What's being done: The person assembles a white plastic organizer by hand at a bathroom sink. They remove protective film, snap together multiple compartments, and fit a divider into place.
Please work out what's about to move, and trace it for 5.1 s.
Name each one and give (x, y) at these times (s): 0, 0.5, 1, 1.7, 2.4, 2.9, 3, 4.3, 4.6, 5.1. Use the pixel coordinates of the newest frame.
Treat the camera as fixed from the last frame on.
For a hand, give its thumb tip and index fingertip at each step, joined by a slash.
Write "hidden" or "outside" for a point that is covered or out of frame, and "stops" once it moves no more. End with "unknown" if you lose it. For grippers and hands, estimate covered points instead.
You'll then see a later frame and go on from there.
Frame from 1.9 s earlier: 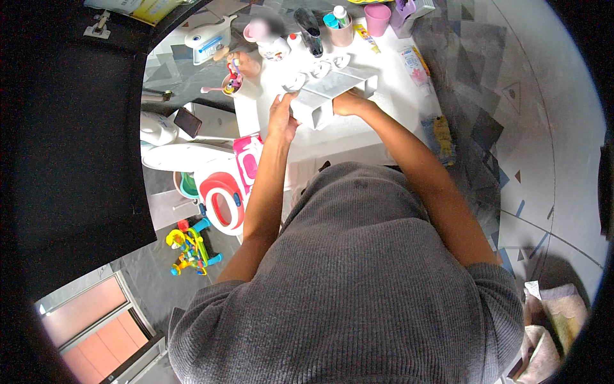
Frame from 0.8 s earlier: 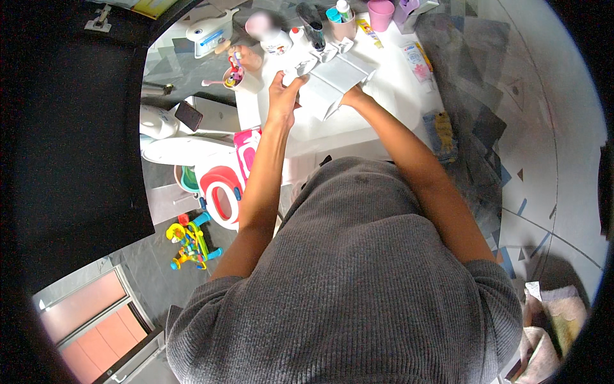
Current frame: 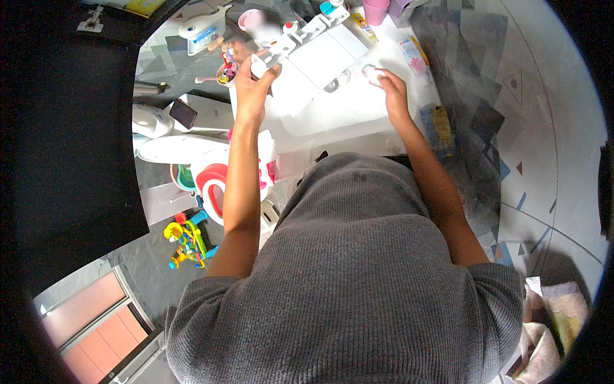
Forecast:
white plastic toothbrush organizer: (312, 58) (309, 49) (306, 64) (332, 83) (325, 81) (322, 89) (321, 91) (333, 84) (337, 90) (336, 89)
left hand: (277, 67)/(269, 52) (279, 80)/(283, 44) (266, 81)/(259, 58) (270, 85)/(282, 89) (269, 83)/(281, 83) (261, 86)/(275, 91) (260, 87)/(275, 91) (353, 94)/(359, 86) (352, 101)/(361, 93) (348, 100)/(349, 101)
right hand: (376, 78)/(370, 72) (379, 72)/(371, 69) (382, 68)/(378, 64) (400, 54)/(387, 45) (361, 72)/(367, 51) (362, 105)/(361, 55) (362, 106)/(360, 59) (354, 109)/(363, 71) (353, 114)/(363, 77) (359, 113)/(371, 73)

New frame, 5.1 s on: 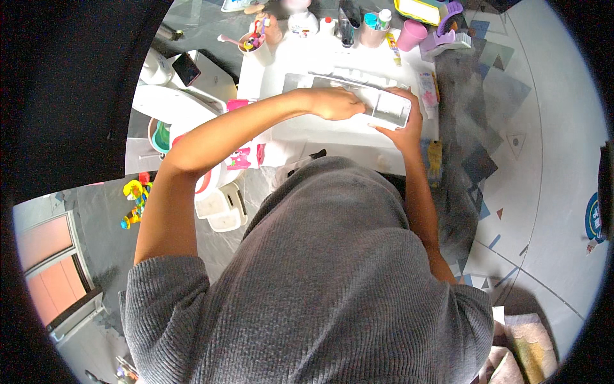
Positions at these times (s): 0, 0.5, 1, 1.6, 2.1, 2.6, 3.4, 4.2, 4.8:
white plastic toothbrush organizer: (355, 94) (358, 95) (354, 93) (355, 97) (358, 99) (357, 96) (358, 95) (365, 87) (365, 83)
left hand: (362, 108)/(360, 110) (370, 109)/(377, 108) (361, 115)/(370, 110) (363, 105)/(373, 106) (366, 110)/(371, 110) (359, 110)/(368, 105) (361, 110)/(371, 108) (369, 98)/(379, 93) (369, 97)/(380, 93)
right hand: (368, 123)/(394, 91) (367, 123)/(392, 91) (363, 124)/(387, 92) (362, 121)/(381, 87) (362, 123)/(382, 90) (358, 118)/(381, 87) (359, 117)/(383, 86) (365, 106)/(387, 78) (365, 104)/(394, 74)

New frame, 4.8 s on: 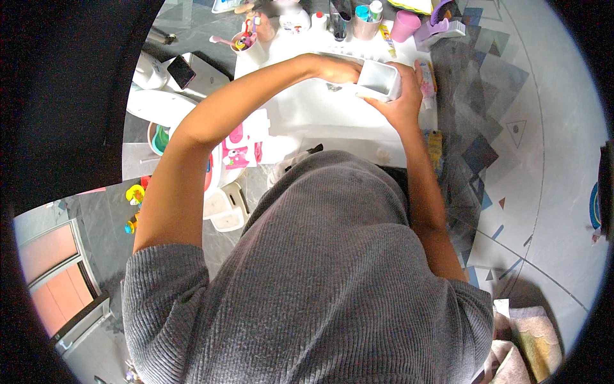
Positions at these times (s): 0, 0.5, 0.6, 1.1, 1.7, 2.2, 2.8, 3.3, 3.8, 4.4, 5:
white plastic toothbrush organizer: (358, 76) (354, 79) (353, 83) (353, 86) (360, 84) (388, 72) (385, 73) (378, 67) (365, 73) stops
crumpled white wipe: hidden hidden hidden hidden hidden (304, 40) (264, 28) (252, 22) (350, 58) hidden hidden
left hand: (363, 89)/(374, 85) (364, 91)/(371, 84) (362, 91)/(367, 86) (358, 94)/(367, 89) (362, 93)/(369, 87) (308, 43)/(314, 31) (258, 31)/(257, 14) (247, 28)/(236, 8) (336, 78)/(349, 59) (370, 93)/(372, 92) (375, 93)/(386, 91)
right hand: (359, 96)/(387, 64) (354, 95)/(376, 68) (355, 96)/(374, 71) (357, 102)/(376, 76) (364, 106)/(390, 75) (405, 106)/(440, 85) (400, 116)/(440, 87) (399, 112)/(438, 80) (382, 103)/(413, 69) (372, 105)/(402, 73) (370, 104)/(401, 72)

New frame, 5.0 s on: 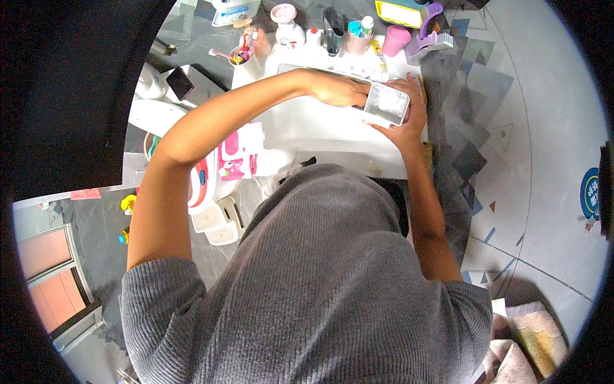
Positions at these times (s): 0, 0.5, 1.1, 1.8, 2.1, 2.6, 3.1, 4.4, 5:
white plastic toothbrush organizer: (357, 87) (356, 88) (357, 88) (362, 82) (360, 70) (369, 67) (368, 72) (352, 70) (347, 48)
crumpled white wipe: hidden hidden hidden (352, 86) (309, 27) (234, 22) (352, 64) (367, 93) (393, 68)
left hand: (367, 106)/(378, 104) (351, 105)/(353, 104) (375, 103)/(391, 93) (350, 84)/(355, 84) (280, 24)/(289, 8) (212, 32)/(206, 4) (333, 68)/(359, 60) (367, 106)/(376, 98) (292, 58)/(284, 51)
right hand: (363, 116)/(392, 85) (364, 113)/(388, 84) (366, 113)/(393, 83) (367, 106)/(400, 76) (378, 103)/(414, 75) (390, 109)/(425, 77) (377, 106)/(412, 75) (363, 105)/(396, 75) (362, 87)/(416, 65)

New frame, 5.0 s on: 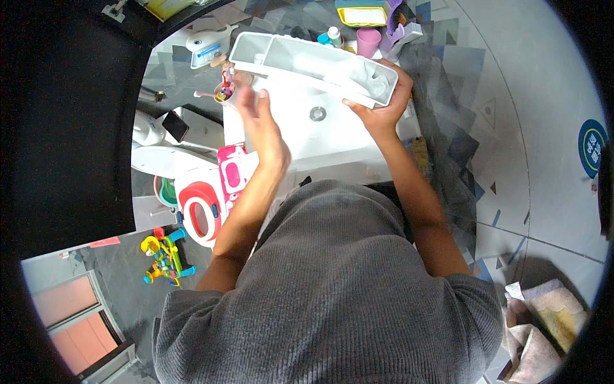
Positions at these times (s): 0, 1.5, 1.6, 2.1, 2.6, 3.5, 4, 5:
white plastic toothbrush organizer: (312, 67) (264, 74) (264, 72) (276, 67) (270, 69) (276, 64) (273, 69) (267, 74)
crumpled white wipe: (360, 75) hidden hidden hidden (304, 106) (315, 103) stops
left hand: (263, 90)/(258, 83) (251, 75)/(280, 63) (252, 75)/(280, 63) (268, 77)/(297, 69) (275, 81)/(296, 77) (281, 79)/(297, 76) (275, 82)/(294, 78) (272, 82)/(297, 78)
right hand: (336, 102)/(382, 66) (347, 102)/(348, 79) (330, 125)/(329, 99) (307, 140)/(316, 91) (309, 143)/(320, 123) (300, 145)/(302, 99) (293, 145)/(298, 101) (295, 142)/(302, 110)

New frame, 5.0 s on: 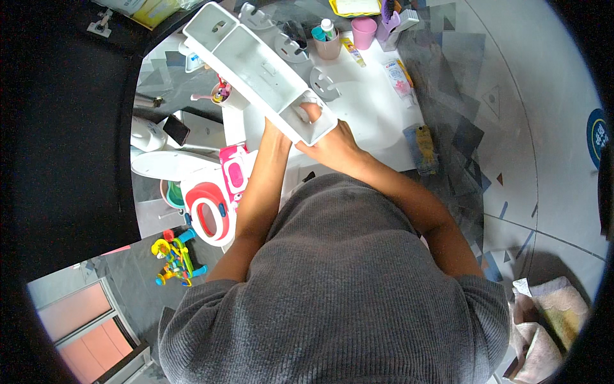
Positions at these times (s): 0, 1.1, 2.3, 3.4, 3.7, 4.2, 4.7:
white plastic toothbrush organizer: (261, 73) (271, 73) (273, 69) (250, 75) (248, 75) (255, 75) (257, 75)
crumpled white wipe: (309, 100) hidden hidden (295, 105) (294, 102) (294, 109) (294, 111)
left hand: (266, 81)/(292, 74) (249, 86)/(273, 72) (251, 80)/(274, 70) (264, 85)/(280, 79) (265, 89)/(275, 81) (269, 86)/(287, 80) (262, 86)/(283, 80)
right hand: (293, 140)/(298, 107) (305, 142)/(315, 130) (302, 141)/(314, 136) (302, 140)/(310, 119) (303, 147)/(309, 108) (292, 140)/(305, 128) (293, 143)/(307, 134)

